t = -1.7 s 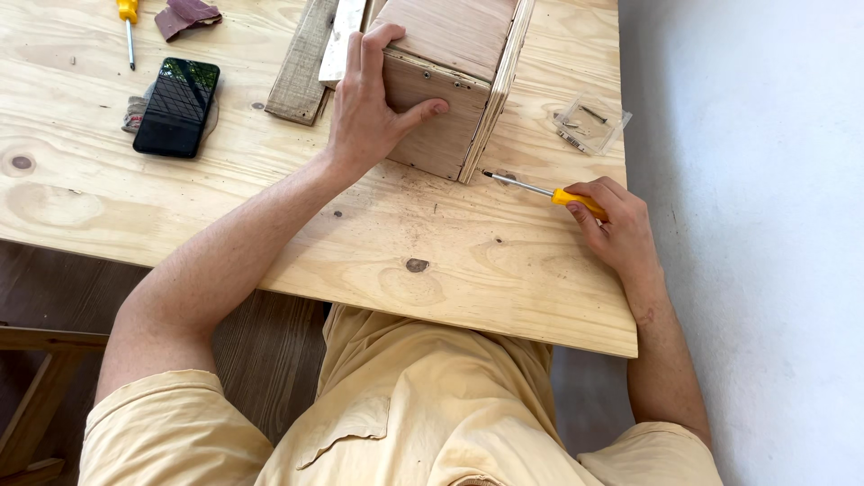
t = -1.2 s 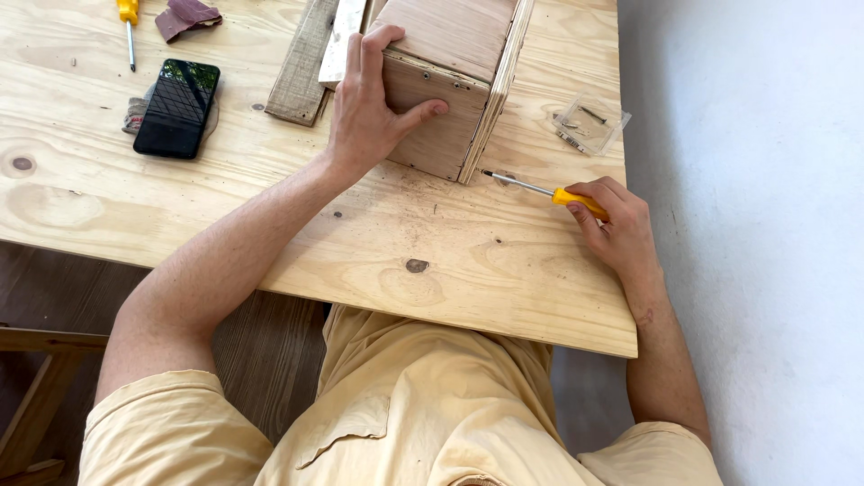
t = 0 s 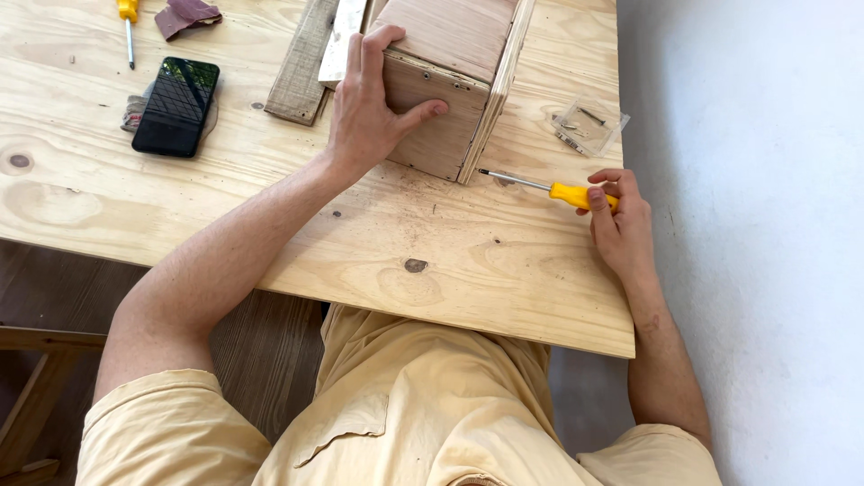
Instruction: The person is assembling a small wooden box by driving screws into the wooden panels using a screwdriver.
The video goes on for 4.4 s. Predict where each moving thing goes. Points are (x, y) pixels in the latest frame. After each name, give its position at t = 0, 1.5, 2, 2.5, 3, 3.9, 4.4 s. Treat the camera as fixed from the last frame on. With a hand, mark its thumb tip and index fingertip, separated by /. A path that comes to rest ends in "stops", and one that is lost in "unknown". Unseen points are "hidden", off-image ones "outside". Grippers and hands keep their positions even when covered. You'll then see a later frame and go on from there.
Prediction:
left hand: (447, 104)/(401, 39) (469, 146)/(456, 65) stops
right hand: (591, 189)/(593, 185) (569, 213)/(586, 205) (578, 207)/(580, 209) (580, 206)/(589, 221) (572, 212)/(580, 208) (569, 216)/(578, 202) (574, 214)/(576, 201)

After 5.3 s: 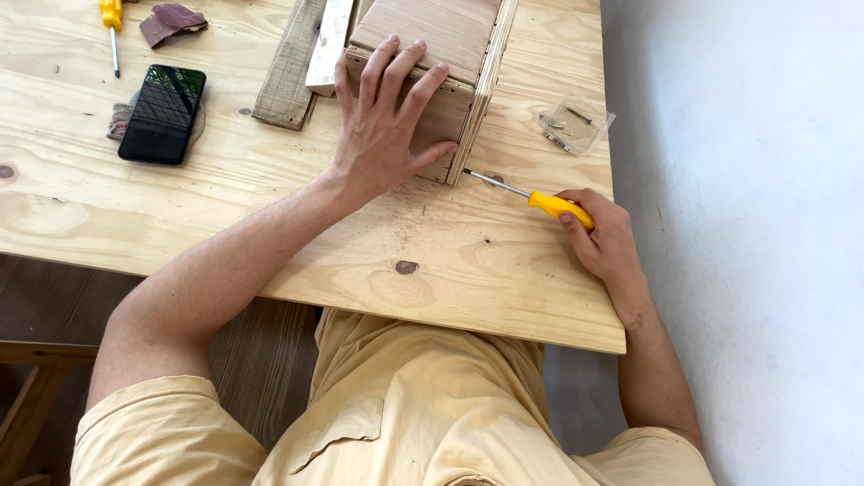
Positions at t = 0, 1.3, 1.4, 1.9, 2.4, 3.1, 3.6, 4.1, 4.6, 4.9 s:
small plywood box: (429, 81) (429, 79) (433, 76) (435, 82) (445, 73) (449, 78) (440, 76) (432, 74) stops
yellow-handled screwdriver: (532, 197) (568, 175) (568, 175) (568, 175) (568, 175) (568, 175) (568, 175) (568, 175) (546, 172) (580, 149)
small metal screw: hidden hidden hidden hidden hidden (509, 118) (506, 117) (480, 117) stops
left hand: (459, 147)/(442, 66) (438, 10)/outside (444, 20)/outside (388, 85)/(342, 13) (402, 107)/(344, 16) (432, 123)/(363, 14) (429, 120)/(366, 19) (415, 107)/(354, 3) (462, 126)/(441, 34) (480, 116)/(471, 47)
right hand: (566, 208)/(558, 199) (613, 142)/(605, 140) (603, 132)/(595, 130) (566, 120)/(557, 118) (570, 101)/(561, 98) (520, 121)/(522, 122) (511, 120)/(514, 124) (480, 119)/(485, 125) (568, 187)/(579, 184) (601, 173)/(604, 149)

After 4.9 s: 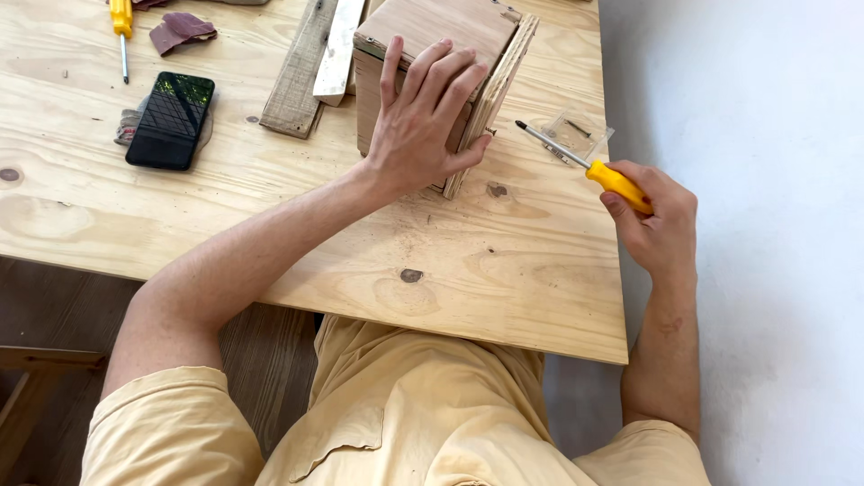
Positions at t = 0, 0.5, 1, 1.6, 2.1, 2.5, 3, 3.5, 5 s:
yellow-handled screwdriver: (591, 169) (572, 173) (567, 169) (568, 169) (579, 169) (557, 186) stops
left hand: (490, 133)/(484, 67) (488, 133)/(482, 67) (490, 134)/(481, 68) (489, 134)/(481, 69) (472, 129)/(467, 68) (418, 111)/(438, 58) (388, 42)/outside (384, 47)/(359, 37) (424, 82)/(373, 52)
right hand: (606, 190)/(609, 167) (592, 192)/(594, 167) (587, 186)/(590, 164) (580, 190)/(608, 177) (592, 179)/(597, 198) (569, 193)/(577, 200) (565, 173)/(577, 166) (529, 96)/(533, 75) (572, 143)/(561, 145)

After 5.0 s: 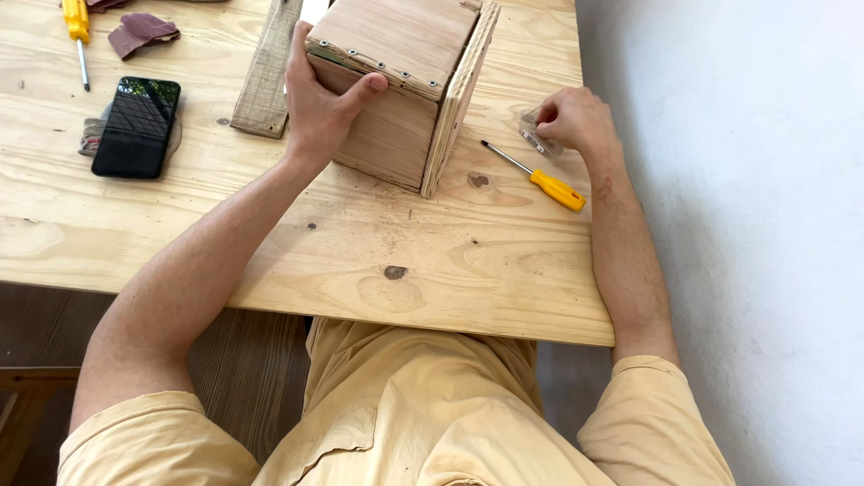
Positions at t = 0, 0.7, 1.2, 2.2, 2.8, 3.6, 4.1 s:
small plywood box: (400, 84) (403, 90) (400, 90) (400, 86) (381, 77) stops
yellow-handled screwdriver: (535, 175) (535, 175) (535, 175) (535, 178) (557, 161) (548, 149) (543, 153)
small metal screw: (537, 126) (456, 107) (456, 110) (458, 116) (458, 116) (439, 113) (431, 114)
left hand: (390, 75)/(336, 47) (393, 73)/(336, 50) (398, 78)/(335, 55) (439, 124)/(402, 51) (437, 111)/(451, 98) (443, 120)/(437, 71) (442, 128)/(431, 76)
right hand: (550, 128)/(539, 131) (479, 109)/(471, 105) (473, 109)/(497, 94) (530, 186)/(541, 160) (580, 175)/(582, 155) (565, 173)/(591, 155) (587, 164)/(595, 174)

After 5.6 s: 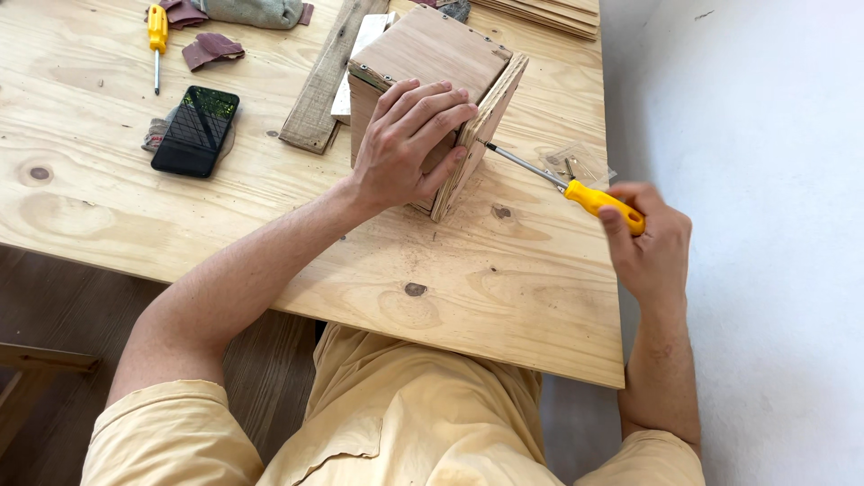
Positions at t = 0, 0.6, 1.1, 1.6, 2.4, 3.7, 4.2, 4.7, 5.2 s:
right hand: (607, 206)/(614, 206) (602, 208)/(613, 202) (599, 209)/(612, 203) (586, 214)/(619, 196) (600, 209)/(618, 197) (604, 209)/(618, 203) (599, 209)/(620, 197) (606, 209)/(608, 201) (600, 208)/(614, 187)

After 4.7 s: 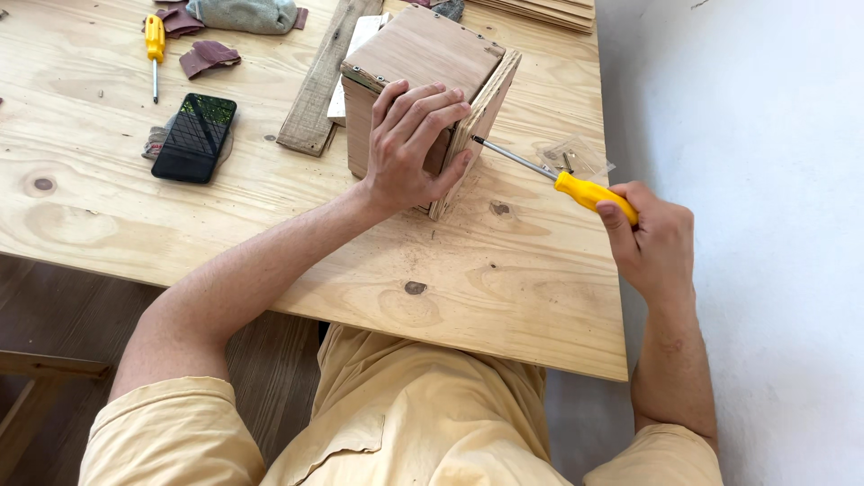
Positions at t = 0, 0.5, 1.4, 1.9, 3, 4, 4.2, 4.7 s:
right hand: (605, 203)/(607, 195) (598, 202)/(612, 181) (595, 209)/(605, 189) (593, 205)/(608, 189) (612, 202)/(616, 187) (595, 205)/(598, 187) (600, 197)/(592, 189) (609, 189)/(586, 191)

